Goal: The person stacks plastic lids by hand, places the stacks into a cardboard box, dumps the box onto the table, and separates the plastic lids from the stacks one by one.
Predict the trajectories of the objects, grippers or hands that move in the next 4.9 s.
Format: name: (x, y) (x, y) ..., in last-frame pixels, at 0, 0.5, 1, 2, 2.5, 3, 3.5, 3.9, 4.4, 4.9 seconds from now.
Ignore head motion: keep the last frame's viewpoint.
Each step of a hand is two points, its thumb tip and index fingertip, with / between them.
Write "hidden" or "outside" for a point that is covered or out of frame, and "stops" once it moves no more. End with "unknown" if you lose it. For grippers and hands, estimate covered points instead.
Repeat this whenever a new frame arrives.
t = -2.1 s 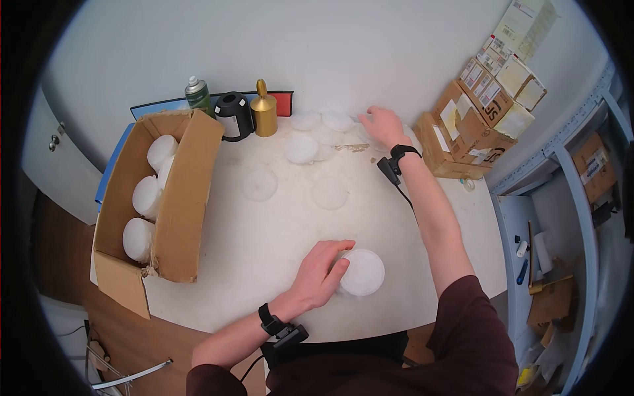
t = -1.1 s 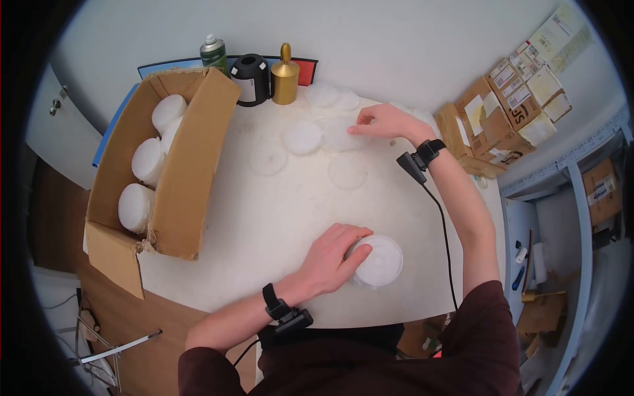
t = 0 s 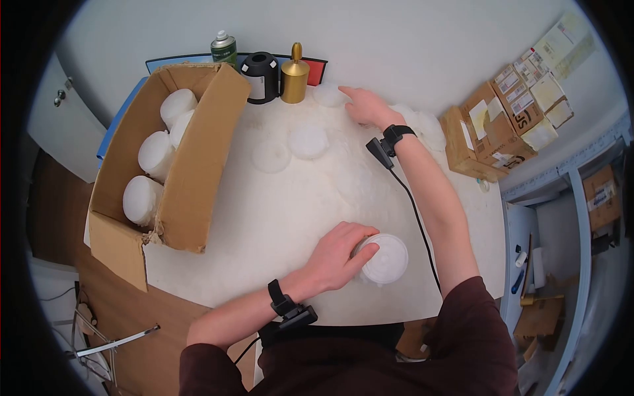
small nested plastic lids: (308, 141) (308, 141) (308, 141) (308, 141) (308, 141) (308, 141) (317, 139) (353, 152) (356, 177) (350, 178)
translucent plastic lid: (329, 95) (327, 107) (335, 110) (339, 182) (373, 139) (368, 153) (389, 163) hidden hidden hidden
clear plastic lid: hidden hidden hidden (336, 184) (292, 170) (317, 200) stops
left hand: (374, 247)/(374, 233) (373, 247)/(375, 233) (356, 218)/(355, 203) (339, 207)/(335, 202) (306, 191)/(300, 190) (321, 182)/(310, 155) (329, 157)/(310, 118) (385, 180)/(350, 120) (388, 207)/(356, 141) (380, 207)/(354, 143)
right hand: (349, 104)/(343, 91) (342, 123)/(338, 122) (348, 125)/(350, 125) (355, 200)/(354, 200) (397, 147)/(392, 152) (392, 149)/(388, 152) (413, 148)/(405, 141) (400, 167)/(388, 163) (393, 188)/(387, 189) (390, 192)/(384, 195)

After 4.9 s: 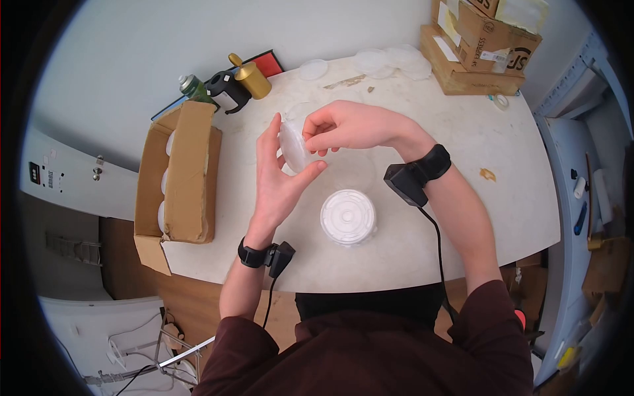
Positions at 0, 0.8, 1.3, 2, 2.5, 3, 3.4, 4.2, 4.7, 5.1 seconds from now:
small nested plastic lids: (292, 146) (287, 147) (270, 137) (259, 153) (260, 149) hidden hidden hidden hidden hidden
small translucent plastic lid: (313, 69) (313, 69) (313, 69) (313, 69) (313, 69) (313, 69) (312, 74) (328, 75) (274, 126) (271, 135)
left hand: (323, 163)/(276, 115) (316, 159)/(271, 121) (291, 139)/(256, 115) (272, 158)/(252, 135) (267, 165)/(263, 163) (274, 164)/(268, 168) (260, 151)/(260, 150) (260, 150)/(260, 148) (256, 154)/(261, 144) (261, 155)/(267, 156)
right hand: (310, 146)/(314, 150) (310, 135)/(318, 133) (316, 127)/(325, 132) (398, 97)/(404, 108) (401, 99)/(405, 102) (338, 66)/(342, 57) (323, 79)/(322, 75) (334, 68)/(337, 69) (274, 104)/(277, 99) (298, 94)/(295, 84)

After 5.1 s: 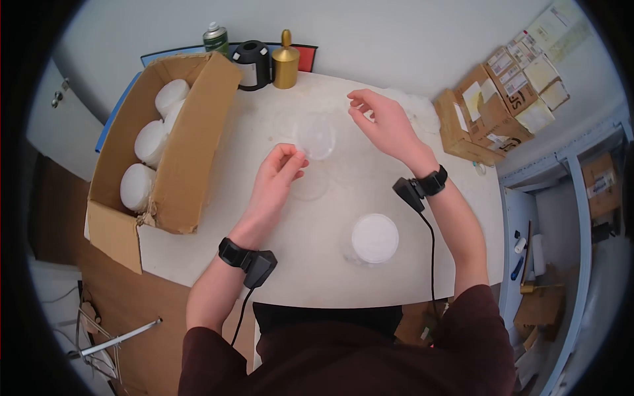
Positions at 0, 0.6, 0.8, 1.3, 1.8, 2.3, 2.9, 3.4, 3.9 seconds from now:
small translucent plastic lid: (316, 137) (313, 146) (314, 145) (311, 143) (287, 131) (292, 136) stops
translucent plastic lid: hidden (393, 99) (387, 110) (365, 110) (343, 138) stops
translucent plastic lid: hidden hidden hidden hidden hidden (424, 122) (397, 140) (405, 154) hidden
left hand: (305, 154)/(308, 158) (294, 151)/(298, 155) (293, 150)/(297, 155) (292, 150)/(297, 153) (266, 138)/(274, 139) (273, 141)/(277, 143) stops
right hand: (360, 110)/(357, 98) (404, 117)/(400, 108) (396, 121)/(394, 119) (378, 124)/(383, 124) (394, 130)/(393, 112) (428, 131)/(425, 122) (403, 151)/(404, 126) (416, 147)/(410, 137) (420, 123)/(424, 107)

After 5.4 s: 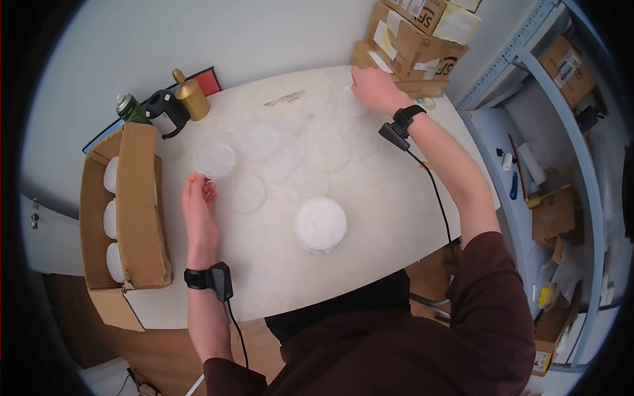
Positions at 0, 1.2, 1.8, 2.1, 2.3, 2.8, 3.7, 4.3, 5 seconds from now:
large nested plastic lids: hidden (344, 90) (290, 128) (264, 185) (268, 189) (272, 198) (260, 195) (240, 184) (251, 189)
large clear plastic lid: hidden hidden hidden hidden hidden hidden (284, 182) (289, 165) (262, 192)
left hand: (198, 175)/(205, 175) (187, 175)/(192, 178) (249, 197)/(210, 158) (276, 212)/(229, 159) (278, 215)/(235, 160) (285, 222)/(240, 163) (273, 214)/(235, 159) (224, 188)/(229, 158) (279, 217)/(239, 164)
right hand: (358, 85)/(360, 84) (358, 88)/(357, 88) (306, 135)/(313, 134) (272, 196)/(275, 191) (275, 204)/(275, 194) (275, 195)/(275, 192) (291, 181)/(291, 181) (300, 147)/(301, 156) (278, 181)/(269, 162)

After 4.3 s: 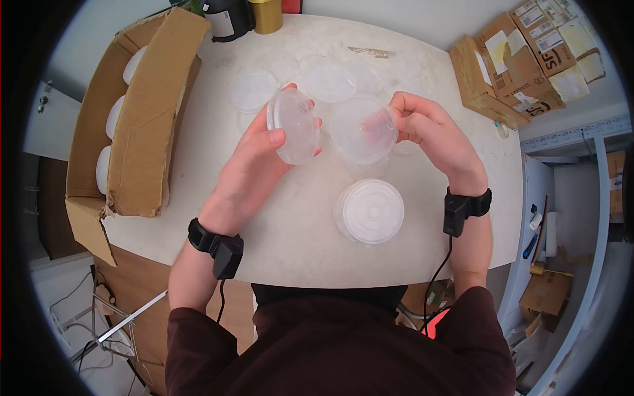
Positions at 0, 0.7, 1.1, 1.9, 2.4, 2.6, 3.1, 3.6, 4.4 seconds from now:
large nested plastic lids: (294, 126) (303, 136) (307, 141) stops
large clear plastic lid: (364, 129) (322, 147) (360, 201) (374, 211) (374, 211) hidden hidden hidden hidden
large clear plastic lid: hidden hidden hidden (401, 129) (400, 156) (379, 202) (369, 213) (374, 215) (374, 215)
left hand: (287, 129)/(295, 89) (335, 189)/(317, 104) (360, 242)/(378, 172) (373, 248)/(395, 205) (374, 238)/(367, 150) (354, 201)/(360, 146) (365, 207)/(372, 172) (375, 247)/(370, 166) (365, 246)/(386, 181)
right hand: (395, 118)/(390, 128) (360, 148)/(353, 118) (390, 168)/(376, 142) (401, 125)/(401, 115) (427, 191)/(434, 182) (408, 223)/(411, 217) (396, 240)/(397, 233) (425, 150)/(425, 140) (431, 117)/(430, 116)

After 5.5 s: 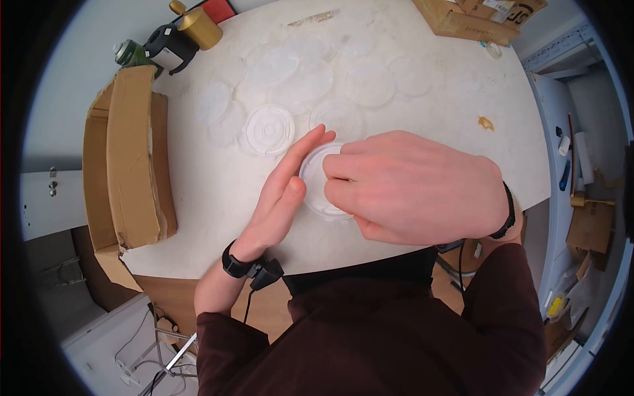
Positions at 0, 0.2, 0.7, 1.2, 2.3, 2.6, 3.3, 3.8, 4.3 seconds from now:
large clear plastic lid: (410, 74) (410, 74) (410, 74) (409, 74) (350, 177) (349, 182) stops
left hand: (302, 180)/(321, 126) (321, 174)/(330, 135) (348, 211)/(319, 126) (356, 237)/(323, 136) (359, 237)/(308, 127) (360, 235)/(318, 129) (356, 238)/(334, 139) (355, 227)/(339, 145) (356, 225)/(340, 146)
right hand: (378, 204)/(377, 197) (371, 205)/(368, 195) (366, 161)/(370, 144) (427, 59)/(424, 57) (352, 138)/(357, 131) (353, 138)/(357, 135) (360, 144)/(361, 140) (388, 56)/(391, 52) (374, 46)/(373, 45)

